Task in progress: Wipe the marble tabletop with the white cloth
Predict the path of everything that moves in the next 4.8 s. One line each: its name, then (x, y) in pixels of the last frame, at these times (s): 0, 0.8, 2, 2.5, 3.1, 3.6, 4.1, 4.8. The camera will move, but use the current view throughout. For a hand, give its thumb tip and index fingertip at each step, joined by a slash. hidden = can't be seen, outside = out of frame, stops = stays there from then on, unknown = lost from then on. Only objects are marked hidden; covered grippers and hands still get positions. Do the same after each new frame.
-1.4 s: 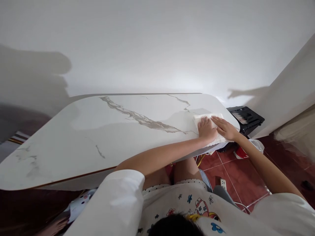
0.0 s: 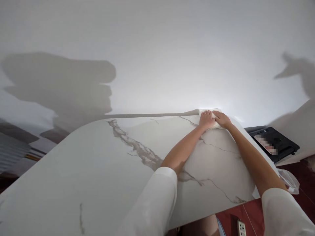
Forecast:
white cloth: (210, 118) (122, 125) (76, 190) (117, 165) (124, 129) (139, 120) (146, 133) (134, 177)
left hand: (213, 117)/(212, 113) (120, 125)/(123, 116) (71, 194)/(75, 172) (114, 165)/(114, 151) (121, 129)/(123, 122) (137, 120)/(139, 114) (142, 132)/(145, 124) (131, 178)/(131, 161)
right hand: (215, 117)/(212, 112) (123, 125)/(125, 118) (76, 194)/(78, 173) (118, 164)/(118, 151) (124, 128)/(126, 122) (140, 120)/(142, 115) (145, 133)/(149, 125) (137, 178)/(137, 161)

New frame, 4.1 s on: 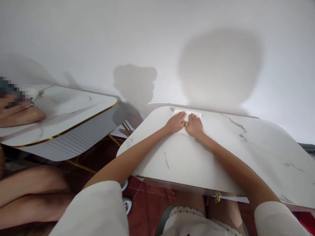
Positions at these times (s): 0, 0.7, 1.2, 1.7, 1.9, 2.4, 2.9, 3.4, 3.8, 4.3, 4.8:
white cloth: (187, 122) (178, 159) (200, 142) (203, 121) (205, 116) (210, 114) (213, 129) (213, 166) (236, 160) (220, 123) (221, 116)
left hand: (184, 121)/(187, 114) (175, 159)/(176, 144) (199, 143)/(197, 131) (202, 120)/(202, 114) (203, 115)/(203, 110) (210, 113)/(210, 111) (212, 129)/(212, 121) (213, 166)/(210, 149) (238, 160)/(231, 143) (221, 122)/(219, 115) (224, 114)/(222, 112)
right hand: (187, 122)/(190, 115) (181, 161)/(181, 145) (203, 144)/(201, 133) (206, 121)/(204, 114) (206, 116)/(205, 110) (213, 114)/(212, 109) (216, 130)/(216, 121) (219, 168)/(215, 151) (239, 159)/(234, 144) (225, 123)/(221, 116) (226, 114)/(222, 110)

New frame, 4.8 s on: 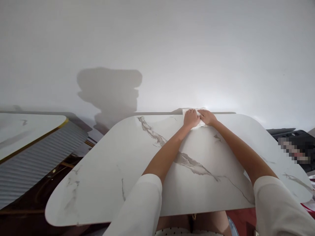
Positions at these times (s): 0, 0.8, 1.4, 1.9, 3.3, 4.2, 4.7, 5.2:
white cloth: (196, 117) (206, 138) (227, 181) (217, 130) (230, 152) (244, 141) (224, 119) (239, 118)
left hand: (198, 115)/(197, 113) (206, 137)/(205, 128) (227, 177)/(223, 155) (215, 127)/(216, 121) (232, 152)/(228, 138) (249, 140)/(243, 129) (228, 118)/(225, 111) (243, 116)/(237, 110)
right hand: (201, 115)/(197, 111) (210, 137)/(207, 128) (236, 179)/(226, 159) (222, 129)/(216, 121) (235, 150)/(229, 137) (251, 139)/(243, 129) (230, 118)/(225, 111) (243, 116)/(238, 110)

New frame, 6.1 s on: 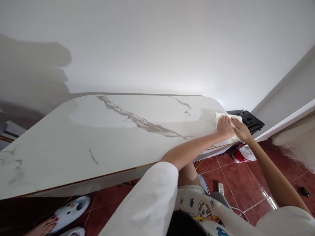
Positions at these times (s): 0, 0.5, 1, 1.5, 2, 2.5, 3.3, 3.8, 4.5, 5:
white cloth: (230, 128) (195, 142) (42, 180) (42, 135) (75, 107) (102, 99) (67, 156) (112, 137) (117, 101) (140, 98)
left hand: (232, 126)/(228, 117) (194, 142)/(195, 129) (38, 176)/(61, 150) (31, 129)/(50, 117) (66, 101)/(76, 95) (97, 95)/(103, 90) (56, 152)/(69, 135) (108, 132)/(112, 121) (112, 97)/(118, 93) (136, 94)/(141, 92)
right hand: (233, 127)/(229, 119) (196, 143)/(196, 130) (28, 187)/(58, 151) (23, 137)/(47, 117) (65, 103)/(75, 94) (97, 96)/(103, 90) (54, 160)/(69, 136) (109, 137)/(111, 123) (117, 98)/(120, 93) (139, 96)/(142, 91)

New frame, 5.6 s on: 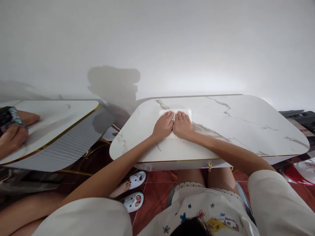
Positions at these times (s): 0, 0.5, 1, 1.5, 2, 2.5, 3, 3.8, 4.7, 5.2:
white cloth: (175, 123) (182, 144) (190, 119) (186, 103) (196, 100) (195, 120) (201, 145) (193, 106) (206, 108) (203, 139)
left hand: (172, 120)/(175, 113) (178, 142)/(180, 129) (187, 117)/(190, 110) (185, 100)/(187, 98) (195, 97)/(195, 94) (194, 117)/(195, 112) (199, 143)/(200, 129) (192, 104)/(192, 98) (204, 107)/(204, 100) (202, 137)/(201, 125)
right hand: (175, 122)/(177, 114) (183, 144)/(182, 131) (191, 118)/(189, 111) (187, 102)/(186, 98) (196, 98)/(196, 94) (195, 119)/(195, 111) (204, 144)/(200, 132) (195, 104)/(193, 99) (206, 109)/(206, 101) (205, 140)/(201, 128)

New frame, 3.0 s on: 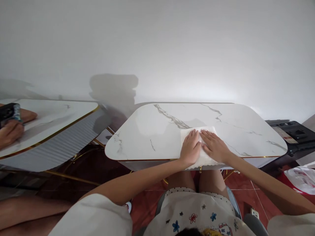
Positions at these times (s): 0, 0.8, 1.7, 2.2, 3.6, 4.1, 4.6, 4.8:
white cloth: (200, 145) (193, 112) (205, 114) (202, 141) (209, 103) (218, 114) (222, 141) (233, 138)
left hand: (198, 142)/(199, 131) (193, 109)/(193, 104) (204, 113)/(204, 107) (201, 139)/(200, 128) (208, 100)/(208, 101) (217, 112)/(216, 106) (222, 138)/(220, 127) (233, 135)/(230, 124)
right hand: (203, 144)/(199, 133) (196, 110)/(194, 106) (205, 114)/(206, 109) (204, 141)/(201, 130) (210, 101)/(210, 97) (220, 113)/(220, 107) (226, 139)/(222, 127) (237, 136)/(232, 124)

